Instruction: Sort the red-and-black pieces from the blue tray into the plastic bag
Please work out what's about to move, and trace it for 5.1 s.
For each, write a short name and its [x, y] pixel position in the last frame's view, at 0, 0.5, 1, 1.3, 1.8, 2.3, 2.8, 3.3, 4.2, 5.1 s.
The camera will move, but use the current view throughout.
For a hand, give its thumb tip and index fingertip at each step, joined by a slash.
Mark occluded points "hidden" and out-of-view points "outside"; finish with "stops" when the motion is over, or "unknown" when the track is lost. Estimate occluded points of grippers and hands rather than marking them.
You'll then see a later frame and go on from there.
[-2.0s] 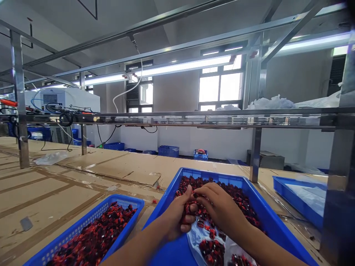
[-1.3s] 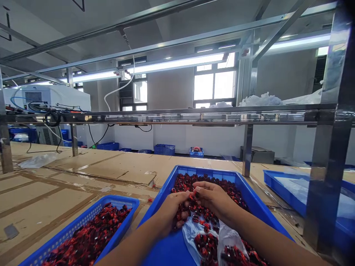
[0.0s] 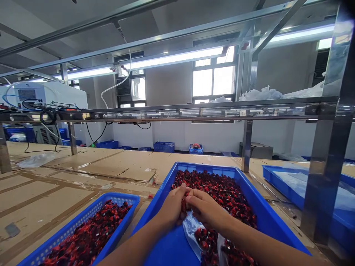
handful of red-and-black pieces: [185, 203] [184, 203] [183, 203] [183, 205] [184, 206] [186, 206] [186, 207] [184, 207] [183, 204] [188, 196]
left hand: [187, 182]/[193, 191] [183, 179]/[188, 187] [182, 185]/[189, 191] [181, 185]/[189, 191] [186, 192]/[191, 203] [192, 202]/[190, 203] [191, 189]/[192, 205] [190, 194]/[191, 209] unknown
right hand: [188, 201]/[190, 206] [189, 209]/[187, 203] [192, 199]/[193, 198] [194, 199]/[192, 198] [193, 216]/[193, 211] [191, 202]/[190, 198] [193, 204]/[191, 200] [190, 206]/[189, 200] [190, 198]/[185, 194] [193, 187]/[191, 185]

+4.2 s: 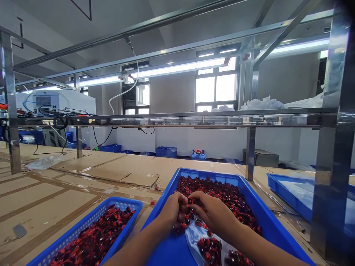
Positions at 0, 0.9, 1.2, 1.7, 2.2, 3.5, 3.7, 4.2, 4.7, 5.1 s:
handful of red-and-black pieces: [186, 211] [192, 203] [190, 207] [189, 207] [191, 204] [198, 206] [196, 208] [191, 215] stops
right hand: [193, 205]/[189, 200] [197, 194]/[194, 191] [194, 205]/[190, 196] [196, 197]/[190, 193] [199, 188]/[195, 195] [207, 183]/[204, 192] [198, 189]/[198, 197] [193, 216]/[186, 217] [196, 216]/[190, 214] [194, 213]/[192, 213]

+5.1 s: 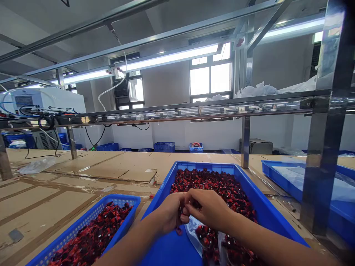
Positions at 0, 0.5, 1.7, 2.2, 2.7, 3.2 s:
handful of red-and-black pieces: [185, 207] [186, 209] [192, 198] [193, 196] [192, 194] [202, 195]
left hand: [191, 201]/[187, 202] [181, 183]/[193, 191] [192, 187]/[195, 183] [192, 188]/[189, 181] [188, 190]/[189, 181] [196, 192]/[196, 185]
right hand: [190, 205]/[188, 205] [186, 216]/[182, 206] [190, 197]/[185, 189] [190, 197]/[187, 191] [190, 194]/[188, 188] [199, 173]/[193, 186]

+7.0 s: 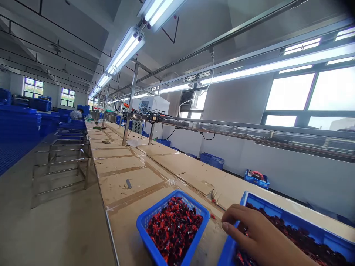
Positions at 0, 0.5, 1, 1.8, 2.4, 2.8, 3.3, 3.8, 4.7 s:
right hand: [225, 224]/[225, 230] [350, 259]/outside outside outside outside outside outside [334, 256]/outside [345, 264]/outside

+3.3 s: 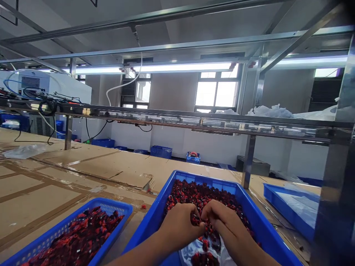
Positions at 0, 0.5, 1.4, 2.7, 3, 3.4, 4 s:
handful of red-and-black pieces: [197, 219] [198, 216] [204, 218] [202, 219] [201, 223] [200, 217] [198, 211]
left hand: [202, 227]/[198, 225] [207, 227]/[198, 228] [207, 222]/[199, 228] [202, 228]/[205, 230] [201, 229]/[204, 227] [202, 223]/[203, 217] [205, 213]/[204, 209]
right hand: [212, 220]/[205, 224] [203, 202]/[208, 219] [209, 203]/[212, 214] [203, 226]/[201, 218] [204, 224]/[205, 221] [205, 225]/[203, 222] [202, 207]/[208, 216]

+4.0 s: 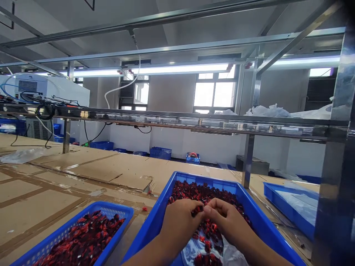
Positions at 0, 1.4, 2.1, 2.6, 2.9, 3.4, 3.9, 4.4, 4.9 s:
handful of red-and-black pieces: [200, 212] [202, 217] [202, 215] [203, 218] [203, 221] [205, 213] [203, 215] [203, 220] [207, 216]
left hand: [207, 214]/[205, 209] [201, 218]/[199, 217] [209, 214]/[210, 223] [207, 223]/[206, 192] [205, 225]/[205, 196] [204, 214]/[209, 217] [210, 219]/[211, 221] [204, 228]/[202, 193] [207, 224]/[210, 220]
right hand: [204, 208]/[210, 217] [209, 221]/[203, 211] [209, 205]/[206, 208] [205, 218]/[205, 216] [204, 228]/[198, 220] [207, 220]/[200, 203] [214, 203]/[211, 210] [203, 225]/[198, 221] [217, 203]/[220, 212]

